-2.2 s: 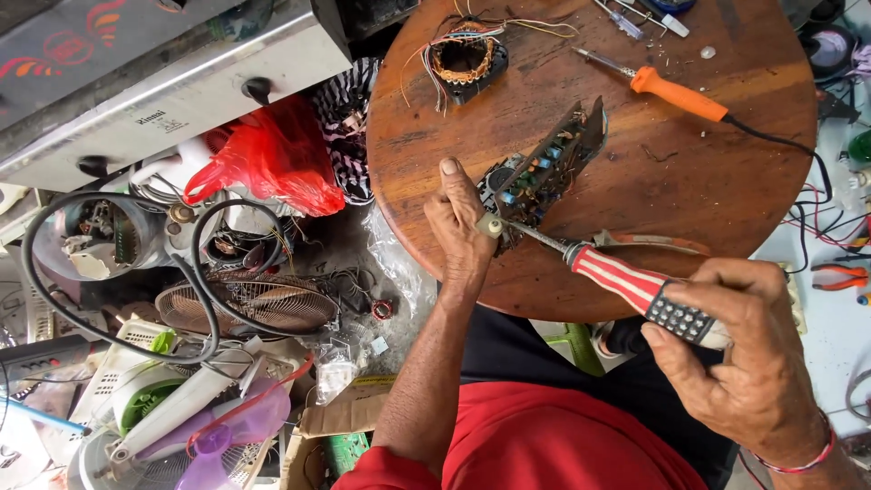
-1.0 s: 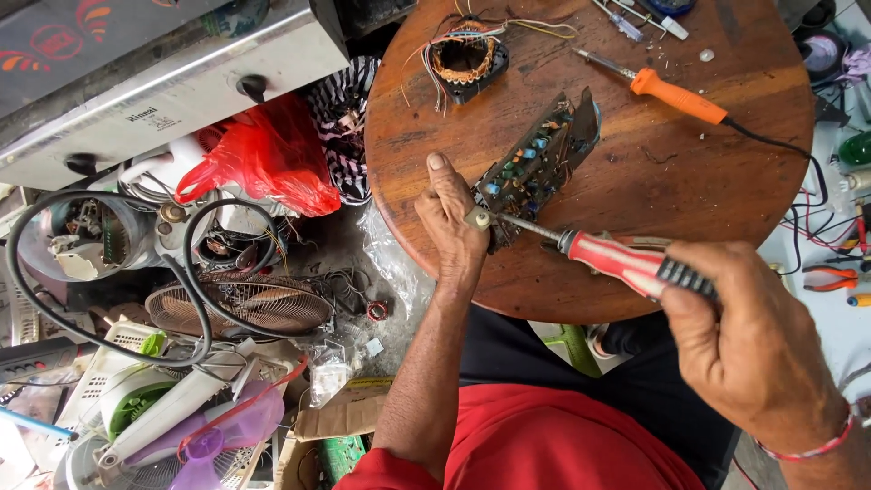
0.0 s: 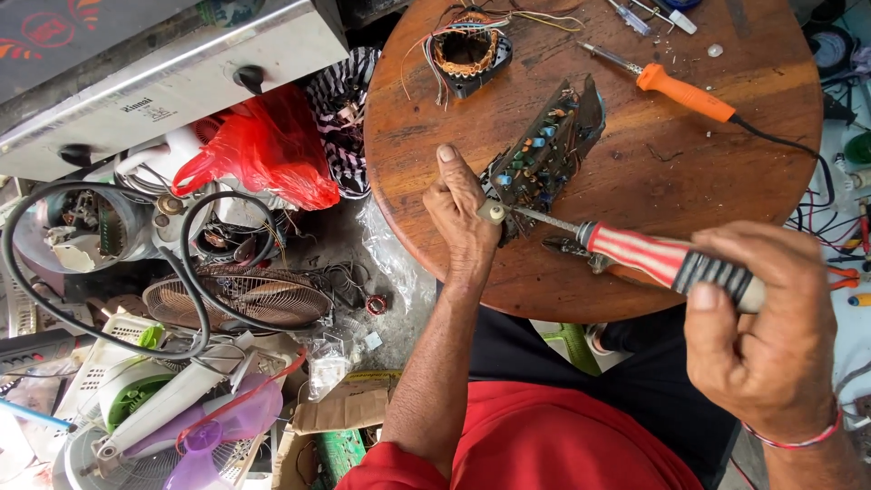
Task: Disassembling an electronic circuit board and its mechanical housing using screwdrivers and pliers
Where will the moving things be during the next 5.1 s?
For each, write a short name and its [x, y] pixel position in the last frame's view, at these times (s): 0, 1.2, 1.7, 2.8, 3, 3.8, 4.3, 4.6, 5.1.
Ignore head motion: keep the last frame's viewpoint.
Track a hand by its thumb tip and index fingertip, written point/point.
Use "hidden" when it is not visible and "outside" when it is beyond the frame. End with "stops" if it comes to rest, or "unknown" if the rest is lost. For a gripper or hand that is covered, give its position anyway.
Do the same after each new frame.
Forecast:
stars-and-stripes screwdriver: [634, 252] [639, 256] [696, 238] [673, 191] stops
green and brown circuit board: [546, 150] [545, 150] [533, 151] [560, 208] [586, 215] [673, 188] [641, 178] [561, 142] [492, 143]
metal cassette deck mechanism: [498, 193] [498, 195] [485, 197] [470, 198] [460, 196] [475, 204] [474, 193] [489, 185] [489, 203]
left hand: [445, 153]/[464, 204] [444, 158]/[465, 208] [424, 159]/[450, 206] [464, 257]/[470, 271] [454, 263]/[461, 275] [496, 311]/[469, 302] [455, 240]/[459, 265] [480, 228]/[474, 242] [453, 237]/[437, 229]
right hand: [706, 281]/[725, 230] [694, 289]/[733, 245] [738, 265]/[769, 240] [553, 225]/[585, 164] [607, 247]/[594, 178] [745, 171]/[669, 141] [696, 153]/[650, 145] [617, 98]/[581, 114] [513, 102]/[539, 96]

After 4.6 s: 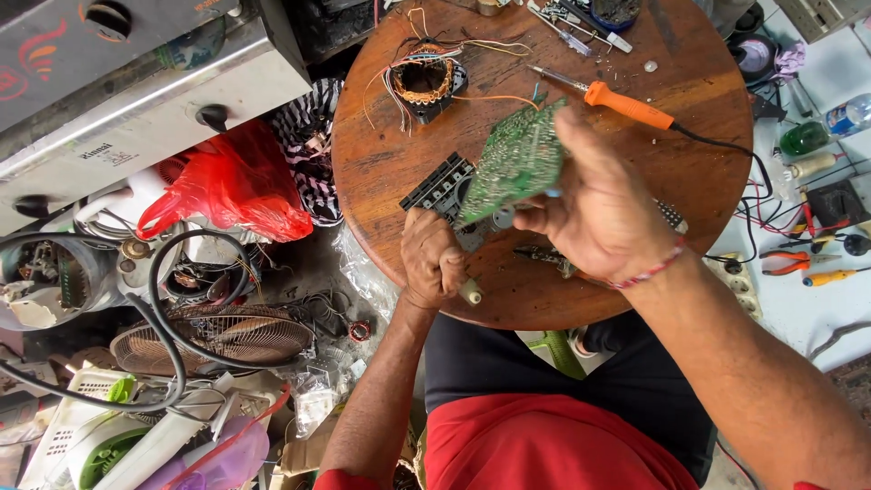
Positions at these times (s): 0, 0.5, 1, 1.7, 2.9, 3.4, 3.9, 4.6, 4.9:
green and brown circuit board: [514, 163] [453, 167] [439, 141] [434, 144] [396, 173] [420, 177] [407, 188] [407, 196] [407, 196]
metal cassette deck mechanism: [455, 207] [454, 227] stops
worn orange-handled pliers: [562, 263] [562, 263] [562, 263] [562, 263] [562, 263] [560, 235] [509, 244] [503, 238] [501, 237]
left hand: [449, 249]/[446, 262] [425, 259]/[410, 252] [442, 185]/[427, 171] [392, 177]/[398, 174] [384, 214]/[379, 195] [399, 219]/[393, 200] [376, 213]/[382, 209] [377, 217]/[344, 193] [377, 223]/[332, 192]
right hand: [559, 120]/[529, 137] [467, 129]/[493, 120] [511, 123]/[499, 112] [482, 183]/[486, 172] [578, 287]/[580, 234] [566, 285]/[569, 230] [547, 286]/[543, 219] [553, 274]/[543, 208] [553, 268]/[543, 205]

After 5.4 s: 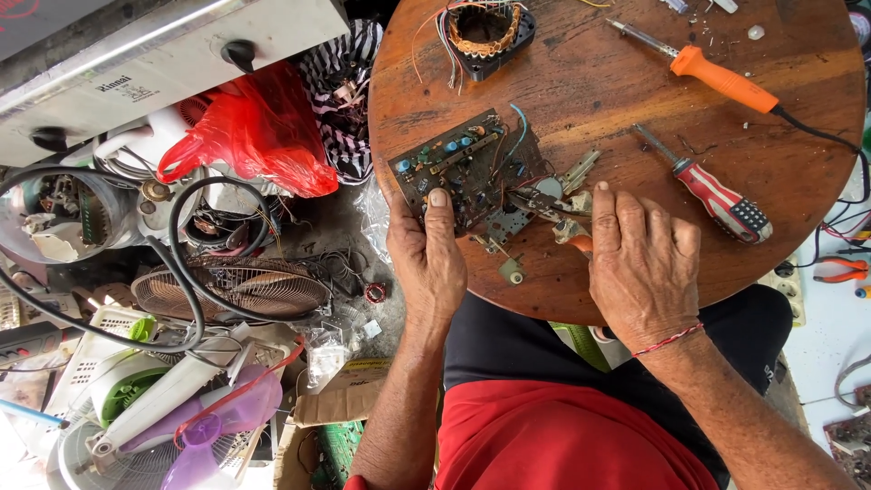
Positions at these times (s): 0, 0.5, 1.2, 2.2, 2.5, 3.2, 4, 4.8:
green and brown circuit board: [468, 166] [466, 168] [466, 151] [488, 154] [509, 124] [468, 111] [445, 145] [450, 176]
worn orange-handled pliers: [577, 229] [579, 233] [588, 231] [596, 210] [619, 180] [542, 236] [525, 246] [522, 247]
left hand: [443, 179]/[399, 159] [444, 184]/[407, 158] [448, 217]/[442, 194] [461, 215]/[461, 170] [484, 171]/[483, 127] [470, 121]/[450, 94] [423, 145]/[420, 152] [434, 197]/[431, 188]
right hand: [581, 238]/[603, 190] [581, 264]/[596, 194] [581, 264]/[584, 215] [604, 252]/[607, 189] [642, 224]/[632, 169] [548, 275]/[543, 263] [543, 282]/[548, 251] [545, 283]/[556, 221]

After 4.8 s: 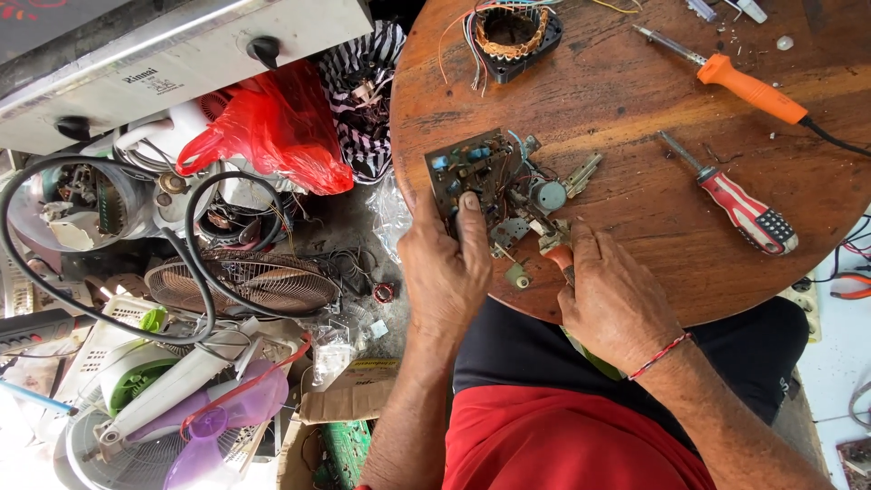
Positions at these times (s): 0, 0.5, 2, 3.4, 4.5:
green and brown circuit board: [475, 177] [467, 177] [394, 136] [440, 120] [440, 120]
metal cassette deck mechanism: [520, 211] [520, 211] [520, 211] [514, 207] [554, 293]
worn orange-handled pliers: [557, 248] [557, 242] [649, 252] [665, 256] [663, 255]
left hand: [459, 197]/[454, 188] [446, 206]/[445, 201] [359, 153]/[364, 153] [505, 239]/[475, 206] [497, 376]/[465, 302]
right hand: [562, 287]/[575, 226] [567, 282]/[578, 209] [631, 278]/[680, 226] [648, 280]/[691, 234] [650, 279]/[690, 233]

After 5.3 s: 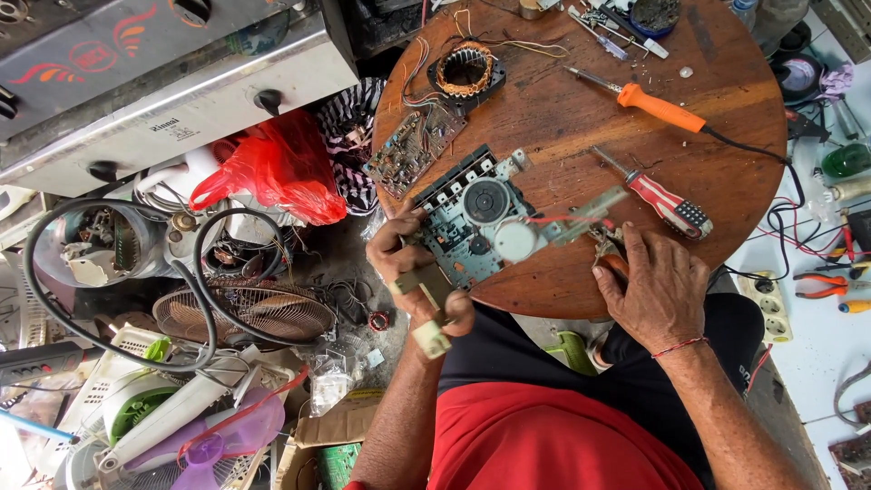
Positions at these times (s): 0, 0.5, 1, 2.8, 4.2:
metal cassette deck mechanism: [479, 220] [476, 225] [470, 220] [513, 227] [502, 216]
worn orange-handled pliers: [612, 249] [611, 250] [612, 249] [632, 258] [632, 258]
left hand: [467, 295]/[431, 260] [496, 299]/[456, 266] [514, 290]/[464, 267] [511, 262]/[479, 246] [505, 255]/[455, 223]
right hand: [600, 273]/[630, 225] [598, 269]/[627, 227] [599, 269]/[628, 225] [740, 441]/[766, 390] [716, 397]/[746, 368]

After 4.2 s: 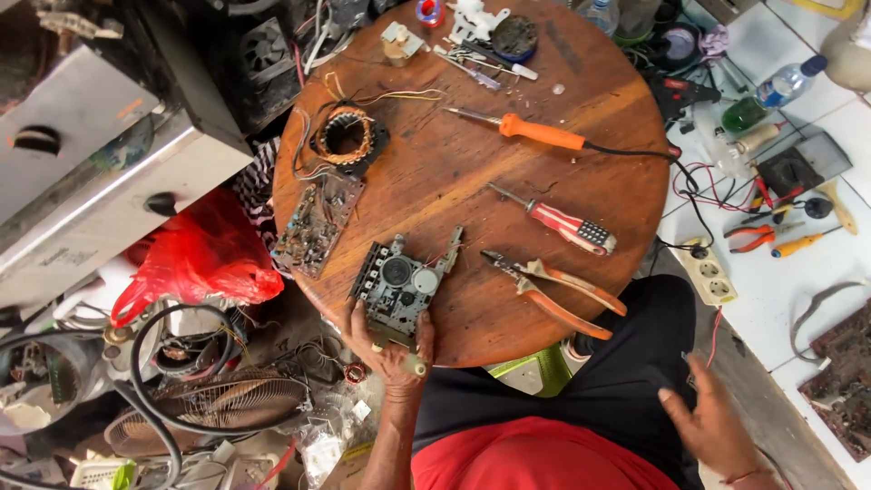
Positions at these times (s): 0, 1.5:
stars-and-stripes screwdriver: [554, 220] [541, 234]
left hand: [422, 315]/[357, 302] [442, 215]/[447, 200]
right hand: [667, 386]/[687, 349] [557, 259]/[551, 216]

